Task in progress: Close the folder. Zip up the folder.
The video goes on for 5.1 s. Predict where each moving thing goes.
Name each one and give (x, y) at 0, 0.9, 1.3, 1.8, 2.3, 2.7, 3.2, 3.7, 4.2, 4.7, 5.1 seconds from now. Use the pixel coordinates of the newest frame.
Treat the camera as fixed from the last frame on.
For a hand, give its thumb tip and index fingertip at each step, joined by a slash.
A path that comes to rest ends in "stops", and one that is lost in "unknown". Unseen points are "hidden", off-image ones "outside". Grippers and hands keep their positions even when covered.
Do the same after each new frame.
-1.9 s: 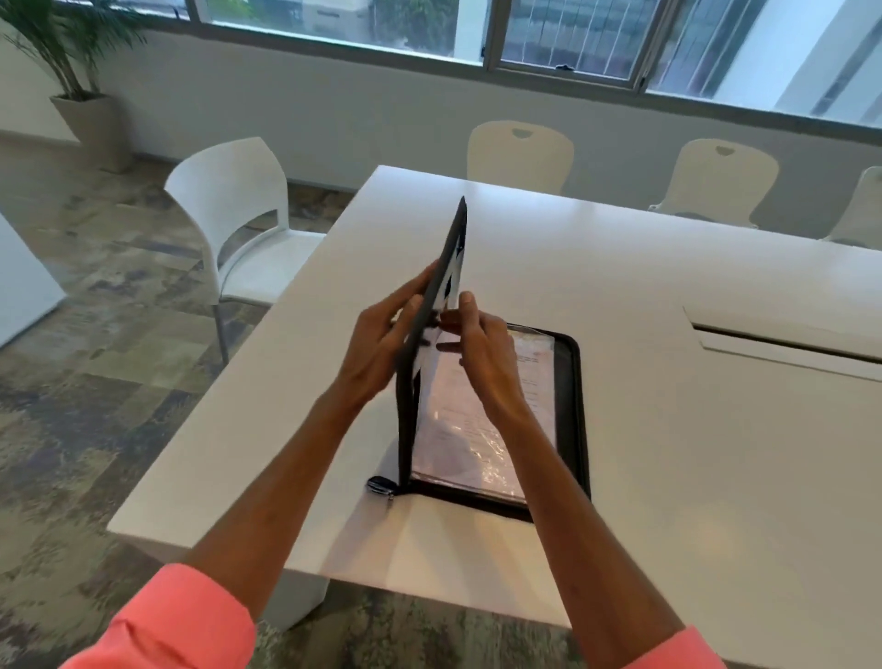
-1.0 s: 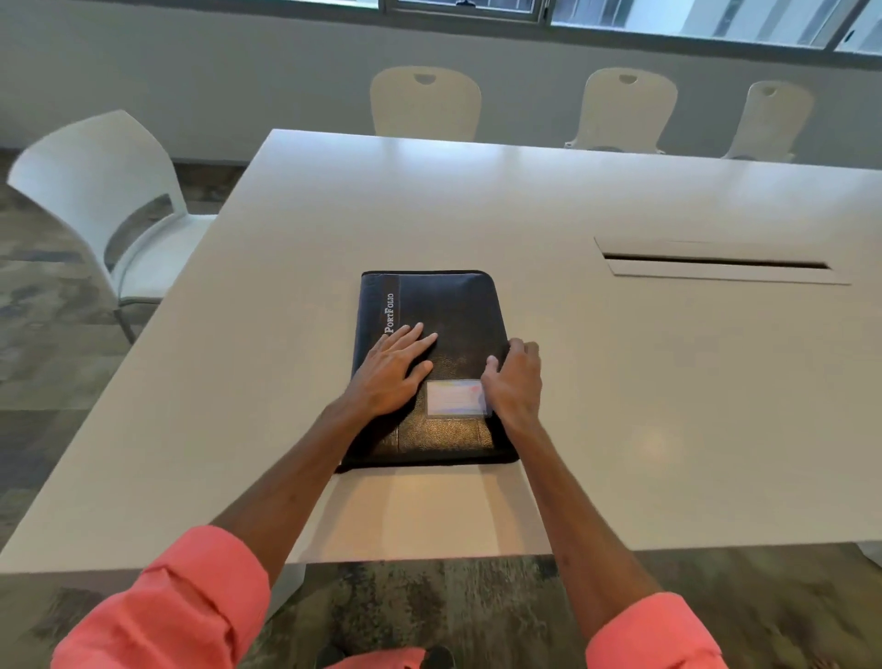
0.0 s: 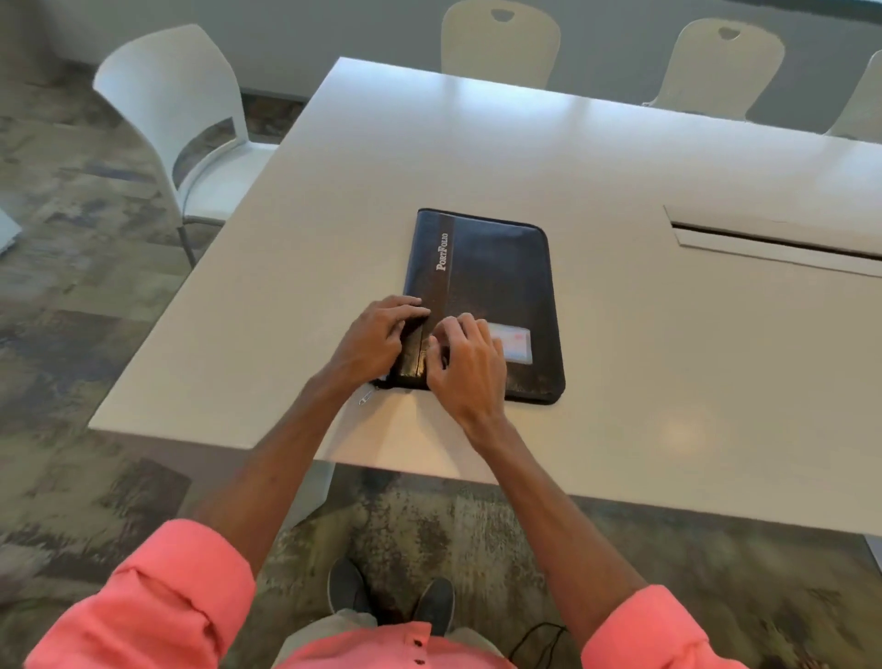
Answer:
left hand: (400, 321)/(425, 312) (358, 377)/(375, 378) (367, 389)/(376, 384) (366, 384)/(365, 383) (371, 381)/(363, 383) (402, 367)/(397, 346) (532, 407)/(537, 343) (520, 399)/(543, 357) (509, 404)/(534, 365) (521, 335)/(528, 310) (541, 278)/(546, 251)
right hand: (435, 339)/(439, 336) (380, 400)/(386, 399) (380, 391)/(391, 401) (420, 390)/(428, 400) (499, 396)/(506, 408) (539, 400)/(544, 413) (539, 402)/(546, 411) (563, 398)/(571, 410) (572, 357)/(581, 366) (561, 351)/(571, 353) (559, 344)/(570, 349)

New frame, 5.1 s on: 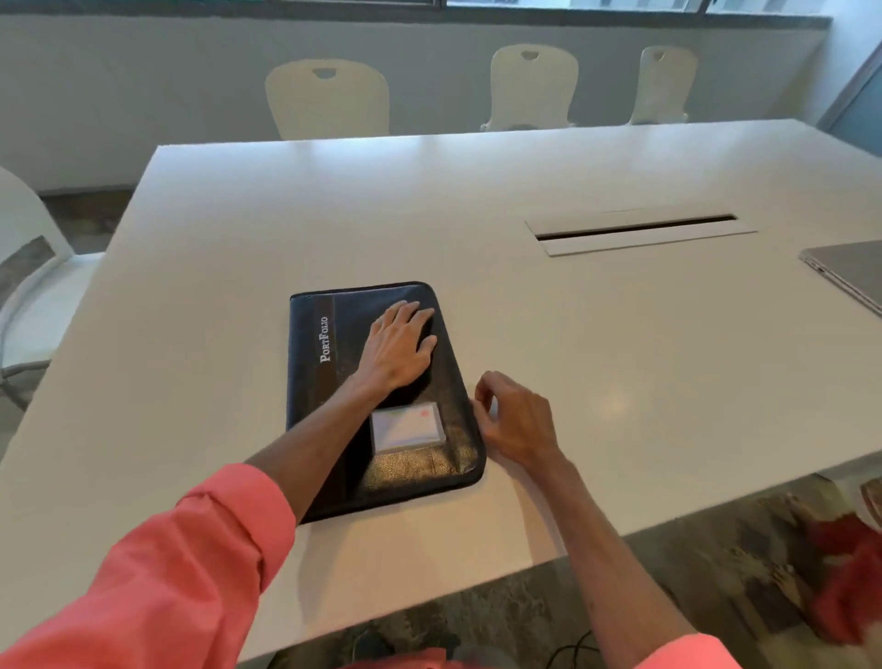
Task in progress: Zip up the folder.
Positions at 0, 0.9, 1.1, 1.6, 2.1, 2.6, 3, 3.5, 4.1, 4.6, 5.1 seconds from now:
left hand: (433, 336)/(429, 306) (422, 297)/(407, 281) (422, 297)/(408, 280) (424, 301)/(410, 281) (420, 298)/(403, 277) (415, 295)/(405, 277) (400, 300)/(382, 270) (347, 314)/(290, 303) (345, 318)/(282, 296) (341, 319)/(264, 287) (339, 319)/(262, 289)
right hand: (469, 401)/(482, 403) (481, 400)/(487, 397) (474, 382)/(481, 383) (459, 341)/(464, 343) (443, 301)/(446, 303) (443, 297)/(448, 298) (437, 287)/(439, 289) (426, 280)/(429, 282) (357, 283)/(363, 283) (320, 285)/(326, 287) (293, 290)/(297, 292)

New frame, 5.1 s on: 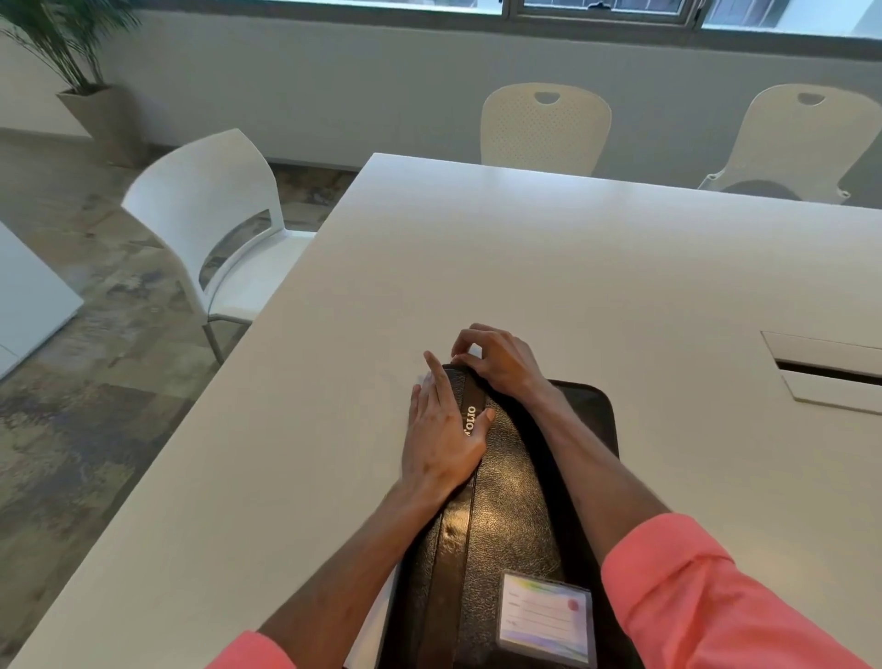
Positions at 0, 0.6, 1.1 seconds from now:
left hand: (493, 407)/(425, 351) (478, 435)/(454, 383) (473, 465)/(452, 415)
right hand: (453, 354)/(457, 355) (533, 409)/(532, 381) (525, 486)/(536, 442)

